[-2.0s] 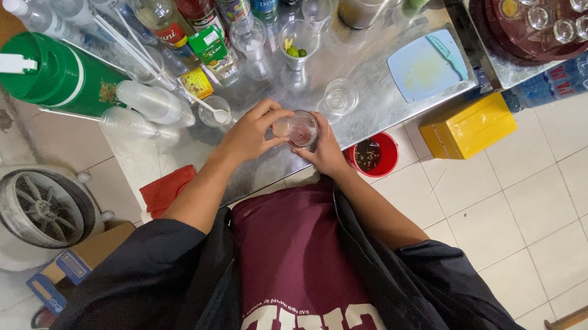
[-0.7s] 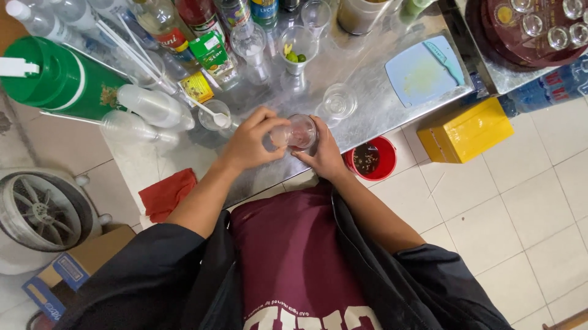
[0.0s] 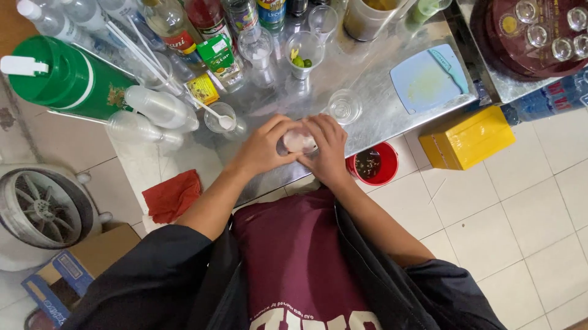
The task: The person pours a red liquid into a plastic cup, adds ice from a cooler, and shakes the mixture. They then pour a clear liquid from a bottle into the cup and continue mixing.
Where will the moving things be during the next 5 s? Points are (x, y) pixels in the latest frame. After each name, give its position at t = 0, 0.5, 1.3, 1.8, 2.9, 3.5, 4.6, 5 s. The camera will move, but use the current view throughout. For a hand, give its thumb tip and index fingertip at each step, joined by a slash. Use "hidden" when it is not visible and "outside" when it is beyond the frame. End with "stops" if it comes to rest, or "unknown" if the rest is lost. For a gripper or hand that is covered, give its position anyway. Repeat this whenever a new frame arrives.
clear plastic cup: (296, 140) (295, 140) (285, 141) (282, 144) (287, 137) stops
left hand: (299, 154)/(302, 126) (297, 149)/(298, 125) (287, 156)/(277, 131) (287, 153)/(282, 131) (292, 149)/(289, 121) (297, 149)/(295, 123) (306, 131)/(290, 117) (300, 140)/(288, 124)
right hand: (292, 154)/(302, 120) (290, 151)/(295, 126) (288, 152)/(294, 121) (285, 156)/(290, 121) (294, 153)/(299, 122) (302, 152)/(305, 129) (410, 171)/(410, 151) (376, 154)/(380, 140)

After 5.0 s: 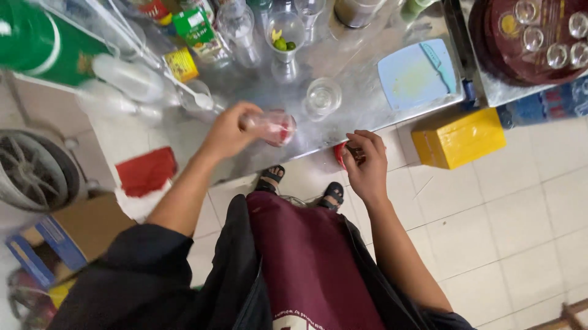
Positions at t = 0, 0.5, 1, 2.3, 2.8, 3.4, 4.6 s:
clear plastic cup: (259, 124) (255, 123) (248, 111) (525, 231) (498, 165) (517, 114) (467, 148)
left hand: (268, 128)/(259, 110) (239, 117)/(248, 108) (227, 107)/(249, 103) (517, 248)/(513, 216) (491, 184)/(494, 150) (512, 131)/(526, 93) (470, 159)/(463, 143)
right hand: (344, 148)/(348, 135) (303, 145)/(308, 134) (319, 158)/(323, 146) (580, 248)/(576, 235) (581, 199)/(579, 177) outside (488, 173)/(487, 172)

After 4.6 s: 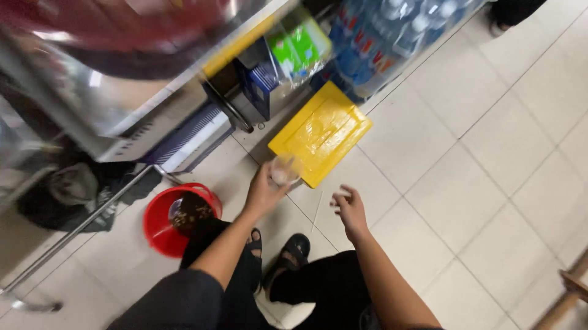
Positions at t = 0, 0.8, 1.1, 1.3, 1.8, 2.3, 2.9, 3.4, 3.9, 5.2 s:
clear plastic cup: (283, 171) (294, 130) (283, 132) (286, 134) (283, 158) (286, 161) (287, 154) (294, 159) (278, 133) (271, 122)
yellow cooler lid: (322, 133) (318, 130) (301, 133) (292, 123) (278, 142) (278, 142) (278, 142) (278, 142) (278, 142) (281, 150)
left hand: (292, 187)/(277, 165) (295, 148)/(288, 129) (286, 147)/(284, 130) (286, 150)/(282, 129) (273, 167)/(282, 148) (277, 172)/(282, 154) (282, 170)/(281, 151) (293, 172)/(289, 152) (278, 149)/(271, 132) (279, 138)/(270, 122)
right hand: (335, 194)/(342, 187) (342, 145)/(334, 143) (322, 143)/(321, 133) (310, 152)/(312, 145) (309, 151)/(302, 142) (302, 165)/(303, 164) (320, 155)/(322, 156) (316, 155)/(316, 159) (319, 146)/(324, 147) (285, 175)/(287, 172)

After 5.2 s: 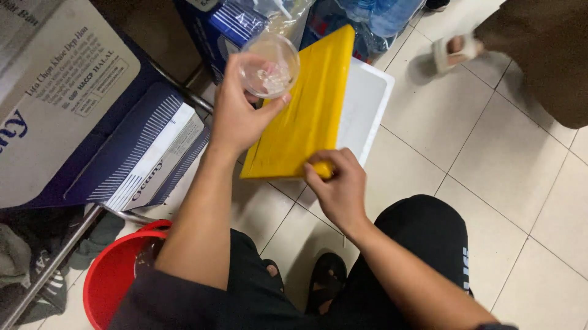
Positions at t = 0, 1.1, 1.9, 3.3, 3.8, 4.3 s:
clear plastic cup: (267, 68) (314, 110) (310, 94) hidden hidden hidden
yellow cooler lid: (303, 110) (351, 109) (307, 89) stops
yellow cooler box with white interior: (347, 119) (341, 124) (305, 110) (286, 128) stops
left hand: (289, 98)/(266, 66) (311, 141)/(306, 109) (308, 123)/(296, 80) unknown
right hand: (308, 166)/(311, 161) (330, 172)/(364, 158) (294, 163)/(311, 137) unknown

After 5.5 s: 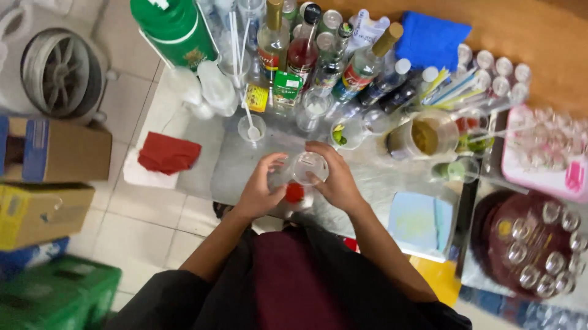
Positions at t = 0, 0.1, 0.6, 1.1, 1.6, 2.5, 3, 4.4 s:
clear plastic cup: (310, 169) (303, 164) (318, 165) (317, 191) (329, 188) (321, 123) (319, 117) (290, 155)
tall glass with red liquid: (290, 186) (290, 186) (290, 186) (290, 191) (294, 186) (306, 139) (308, 132) (286, 171)
left hand: (286, 185)/(282, 154) (282, 181)/(279, 150) (256, 199)/(271, 164) (277, 208)/(286, 171) (294, 208)/(297, 168) (311, 161)/(306, 113) (309, 160)/(309, 106) (290, 187)/(283, 152)
right hand: (307, 173)/(306, 147) (294, 177)/(303, 147) (323, 179)/(328, 163) (334, 204)/(332, 178) (342, 187)/(331, 165) (337, 119)/(325, 94) (324, 120)/(330, 92) (293, 157)/(294, 138)

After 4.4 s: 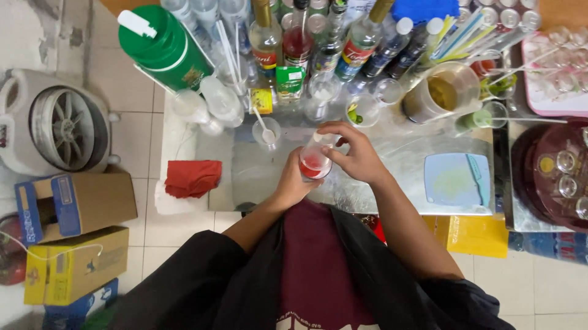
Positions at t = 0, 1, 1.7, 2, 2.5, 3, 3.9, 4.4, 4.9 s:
clear plastic cup: (319, 148) (316, 153) (314, 152) (313, 152) (312, 147) (306, 152) (310, 155) (301, 161) (293, 169)
left hand: (322, 181)/(305, 148) (322, 162)/(312, 136) (324, 159)/(315, 136) (327, 154)/(317, 141) (326, 140)/(311, 131) (298, 126)/(298, 133) (327, 156)/(307, 136) (299, 152)/(288, 143) (275, 154)/(281, 162)
right hand: (322, 150)/(319, 131) (323, 175)/(336, 142) (318, 169)/(322, 139) (339, 169)/(342, 144) (381, 176)/(384, 145) (367, 187)/(378, 150) (373, 184)/(385, 146) (371, 182)/(384, 149) (319, 190)/(331, 140)

